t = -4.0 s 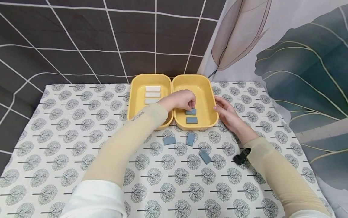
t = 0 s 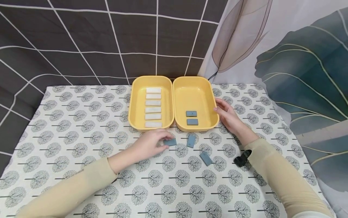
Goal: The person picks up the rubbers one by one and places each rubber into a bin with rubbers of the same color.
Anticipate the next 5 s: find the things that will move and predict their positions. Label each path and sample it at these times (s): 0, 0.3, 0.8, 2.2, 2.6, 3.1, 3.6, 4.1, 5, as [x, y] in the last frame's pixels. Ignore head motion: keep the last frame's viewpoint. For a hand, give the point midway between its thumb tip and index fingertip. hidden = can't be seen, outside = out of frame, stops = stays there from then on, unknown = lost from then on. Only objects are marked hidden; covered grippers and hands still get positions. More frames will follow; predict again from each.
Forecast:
blue-gray rubber: [170, 142] [170, 142] [170, 142] [171, 146] [172, 144] [179, 132] [183, 112] [184, 103] [188, 95]
left hand: [173, 143] [174, 143] [174, 143] [175, 146] [176, 145] [182, 131] [186, 110] [187, 101] [191, 93]

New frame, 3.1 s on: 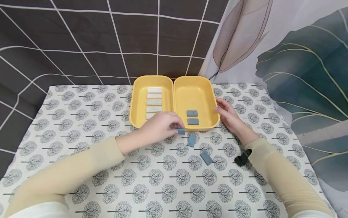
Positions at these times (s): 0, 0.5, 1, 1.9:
blue-gray rubber: [179, 131] [184, 112] [185, 102] [188, 95]
left hand: [183, 130] [187, 110] [188, 101] [191, 93]

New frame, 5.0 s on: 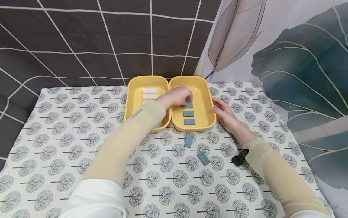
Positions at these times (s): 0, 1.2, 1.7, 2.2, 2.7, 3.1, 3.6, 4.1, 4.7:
left hand: [191, 103] [191, 103] [196, 99] [202, 109] [210, 123] [215, 137] [212, 153] [209, 158] [208, 159]

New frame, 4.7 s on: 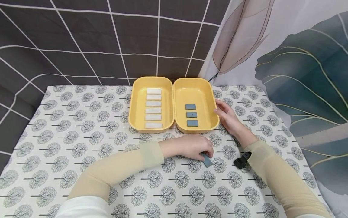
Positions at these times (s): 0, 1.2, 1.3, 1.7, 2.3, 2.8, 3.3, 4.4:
blue-gray rubber: [206, 160] [205, 160] [204, 160] [203, 157] [201, 146] [200, 132] [198, 117] [193, 94]
left hand: [210, 161] [208, 162] [207, 162] [207, 159] [204, 147] [202, 132] [200, 117] [195, 92]

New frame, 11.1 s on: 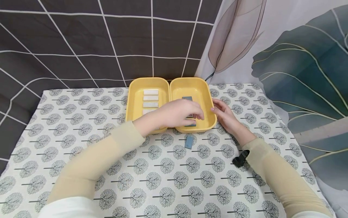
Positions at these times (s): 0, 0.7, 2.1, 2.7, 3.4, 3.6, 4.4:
blue-gray rubber: [189, 142] [189, 142] [189, 144] [189, 147] [187, 150] [186, 151] [189, 139]
left hand: [202, 122] [199, 144] [195, 149] [194, 150] [189, 153] [188, 152] [191, 138]

